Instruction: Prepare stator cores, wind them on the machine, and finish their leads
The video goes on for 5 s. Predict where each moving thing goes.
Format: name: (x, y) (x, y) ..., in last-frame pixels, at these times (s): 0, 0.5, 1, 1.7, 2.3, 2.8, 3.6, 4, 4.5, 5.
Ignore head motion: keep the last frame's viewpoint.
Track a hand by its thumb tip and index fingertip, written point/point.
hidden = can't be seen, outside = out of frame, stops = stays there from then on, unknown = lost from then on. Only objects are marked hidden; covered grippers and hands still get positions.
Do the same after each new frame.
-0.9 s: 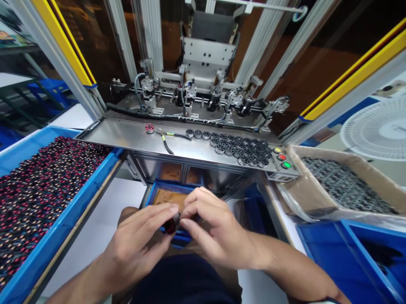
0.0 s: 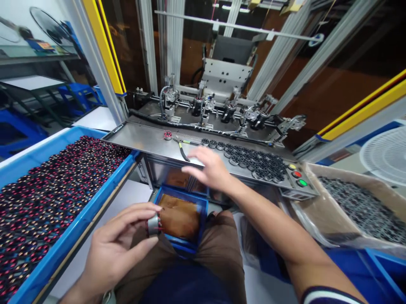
wound stator core with red wire: (154, 225) (144, 208) (157, 212) (171, 218) (168, 222) (170, 224) (172, 230) stops
green and black cutting pliers: (182, 146) (183, 145) (204, 221) (191, 250) (188, 249) (191, 247) (204, 239) (206, 261) (200, 260) (198, 258)
left hand: (152, 235)/(153, 217) (145, 217)/(140, 198) (158, 221)/(156, 200) (171, 228)/(169, 205) (165, 226)/(168, 217) (167, 230)/(170, 221) unknown
right hand: (181, 172)/(185, 162) (184, 151)/(185, 146) (204, 257)/(196, 212) (196, 268)/(183, 235) (196, 271)/(186, 230) (197, 267)/(185, 229) (209, 260)/(197, 224) outside/(199, 248) outside/(189, 248) (210, 300)/(186, 255)

